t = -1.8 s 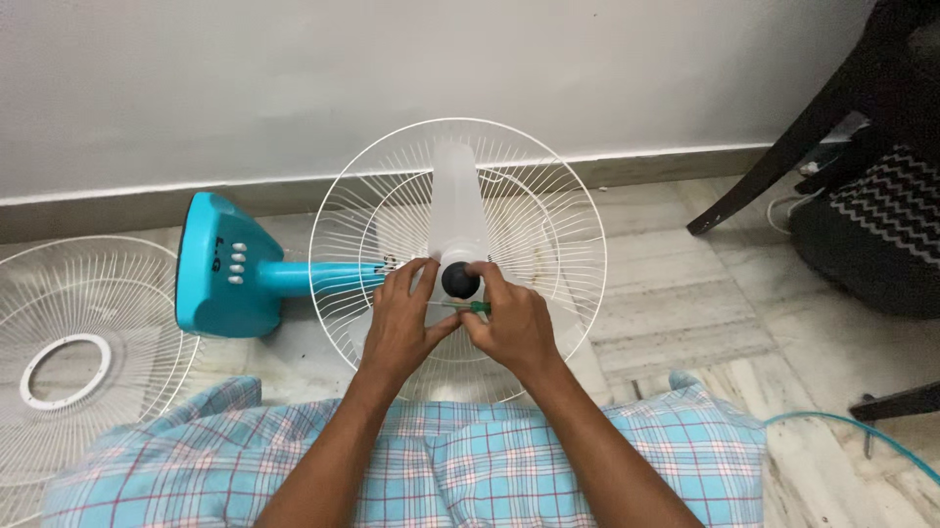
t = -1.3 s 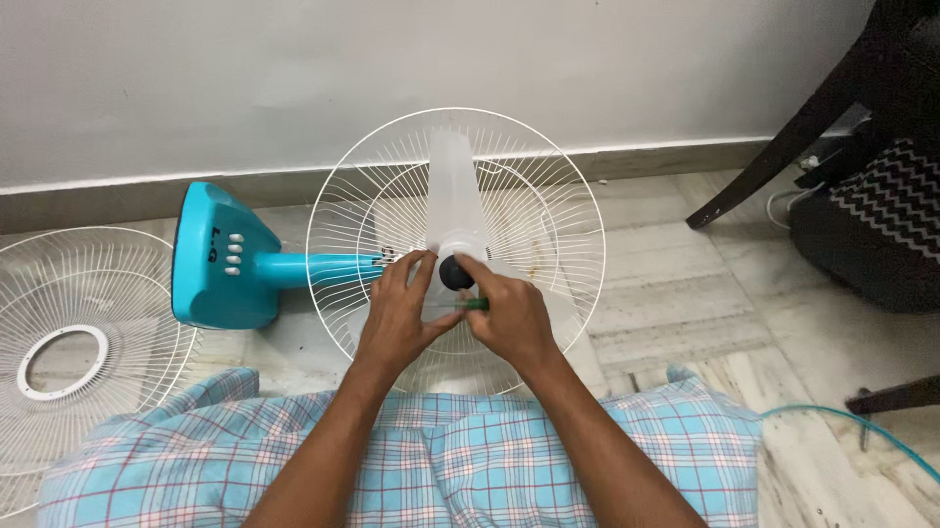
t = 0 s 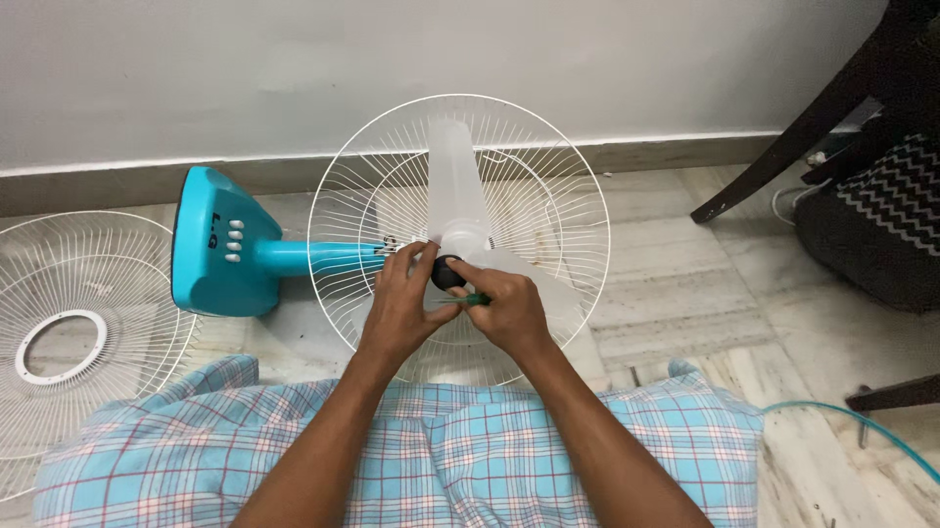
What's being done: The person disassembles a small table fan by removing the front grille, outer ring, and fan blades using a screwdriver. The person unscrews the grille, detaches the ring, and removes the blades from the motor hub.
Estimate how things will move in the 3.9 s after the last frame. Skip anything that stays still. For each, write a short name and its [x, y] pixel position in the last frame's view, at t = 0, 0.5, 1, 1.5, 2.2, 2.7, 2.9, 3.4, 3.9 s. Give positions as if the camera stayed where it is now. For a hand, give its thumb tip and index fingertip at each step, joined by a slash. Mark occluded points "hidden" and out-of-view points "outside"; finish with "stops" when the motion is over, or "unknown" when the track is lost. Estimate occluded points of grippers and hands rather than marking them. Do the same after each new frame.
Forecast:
black round hub cap: [448, 273] [555, 236] [819, 379] [834, 464] [780, 472] [791, 472] [775, 490] stops
green-handled screwdriver: [470, 299] [589, 244] [867, 399] [867, 485] [844, 495] [849, 487] [849, 435] [576, 246] [398, 251]
left hand: [462, 312]/[434, 243] [469, 305]/[425, 239] [642, 300]/[650, 268] [819, 447]/[821, 440] [779, 481]/[788, 461] [786, 464]/[771, 449] [876, 430]/[833, 415] [566, 192]/[587, 225] [435, 250]/[410, 249]
right hand: [450, 292]/[449, 260] [553, 256]/[565, 224] [833, 386]/[824, 387] [861, 469]/[842, 479] [822, 482]/[823, 474] [828, 476]/[823, 478] [834, 438]/[826, 430] [590, 277]/[589, 255] [476, 267]/[493, 247]

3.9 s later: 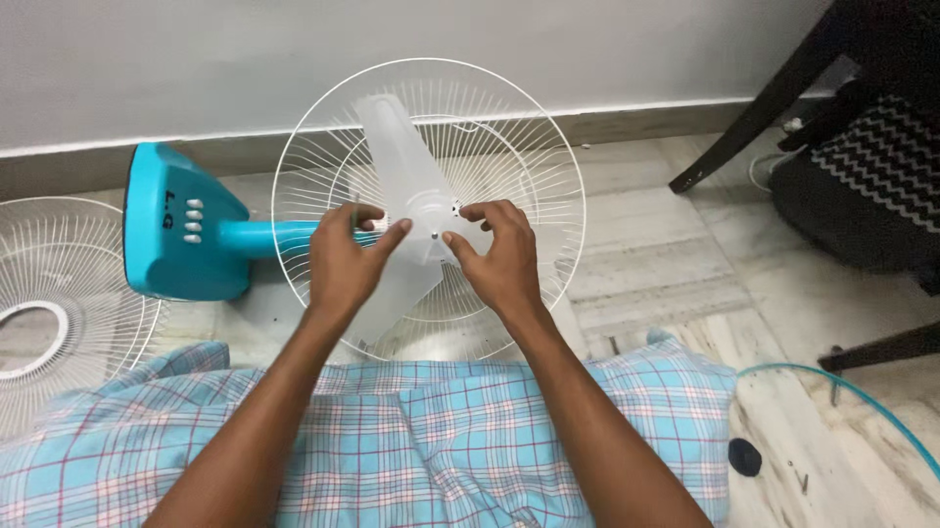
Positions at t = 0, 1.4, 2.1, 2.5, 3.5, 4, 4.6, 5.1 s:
green-handled screwdriver: [363, 224] hidden [401, 236] hidden hidden hidden hidden hidden
left hand: [402, 221]/[376, 222] [412, 242]/[399, 247] [413, 257]/[399, 245] [419, 247]/[380, 227] [383, 242]/[355, 214] [434, 262]/[376, 220] [392, 240]/[369, 223] [422, 240]/[383, 214]
right hand: [446, 239]/[463, 217] [466, 241]/[468, 217] [466, 255]/[472, 247] [458, 244]/[458, 226] [458, 270]/[460, 267] [466, 238]/[480, 196] [442, 271]/[445, 278] [443, 239]/[495, 212]

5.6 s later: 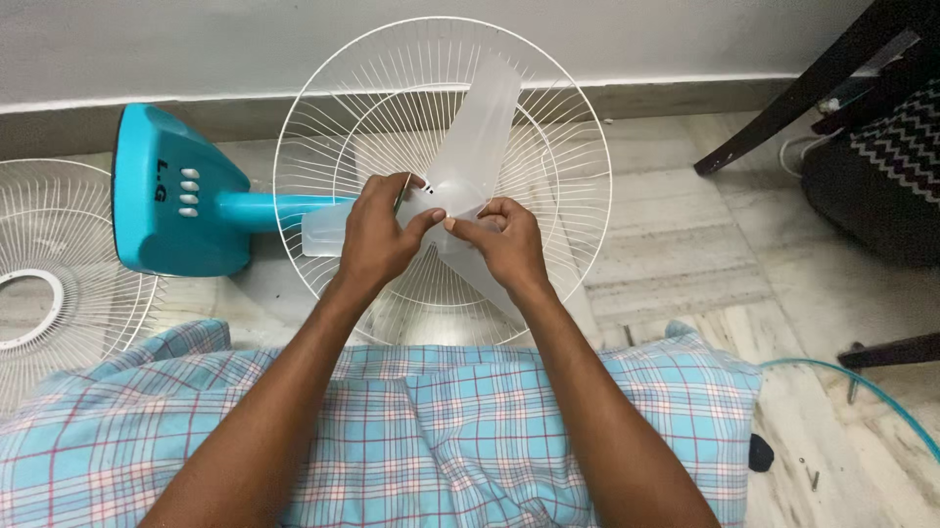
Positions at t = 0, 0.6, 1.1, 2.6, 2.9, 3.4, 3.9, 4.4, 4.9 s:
green-handled screwdriver: [401, 195] [403, 203] [360, 219] [408, 204] [425, 193] [393, 197] [377, 216] [391, 210] [408, 200]
left hand: [440, 214]/[416, 181] [431, 211]/[430, 191] [396, 203]/[380, 235] [448, 230]/[428, 212] [450, 230]/[431, 203] [450, 234]/[407, 212] [452, 233]/[396, 240] [452, 233]/[416, 205] [450, 219]/[421, 195]
right hand: [451, 226]/[472, 221] [447, 226]/[470, 222] [455, 223]/[468, 210] [453, 226]/[485, 195] [448, 241]/[492, 191] [460, 263]/[485, 244] [483, 222]/[486, 199] [510, 214]/[500, 198] [471, 271]/[462, 269]

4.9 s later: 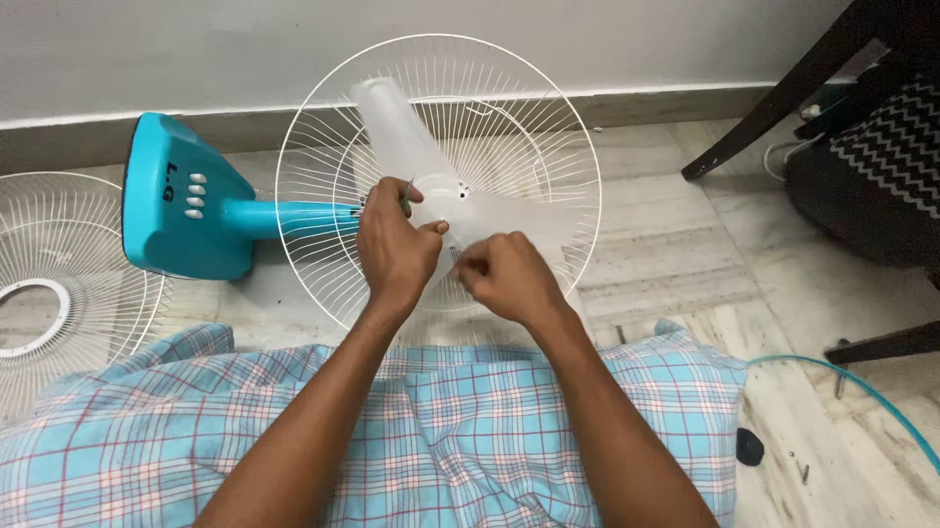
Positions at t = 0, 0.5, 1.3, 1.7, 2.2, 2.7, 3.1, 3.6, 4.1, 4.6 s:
green-handled screwdriver: [405, 207] [393, 220] [404, 204] [415, 188] [388, 199] [391, 231] [404, 211] [421, 181] [481, 246] [629, 279]
left hand: [447, 226]/[418, 202] [449, 235]/[393, 218] [445, 236]/[423, 219] [447, 234]/[426, 209] [445, 233]/[370, 189] [441, 241]/[424, 239] [448, 242]/[427, 234] [428, 230]/[389, 155] [493, 275]/[444, 173] [506, 252]/[499, 205]
right hand: [468, 276]/[460, 274] [474, 237]/[491, 210] [443, 240]/[477, 238] [457, 228]/[465, 250] [460, 242]/[453, 249] [470, 244]/[459, 268] [485, 245]/[492, 207] [439, 318]/[421, 301] [474, 218]/[467, 218] [630, 242]/[640, 257]

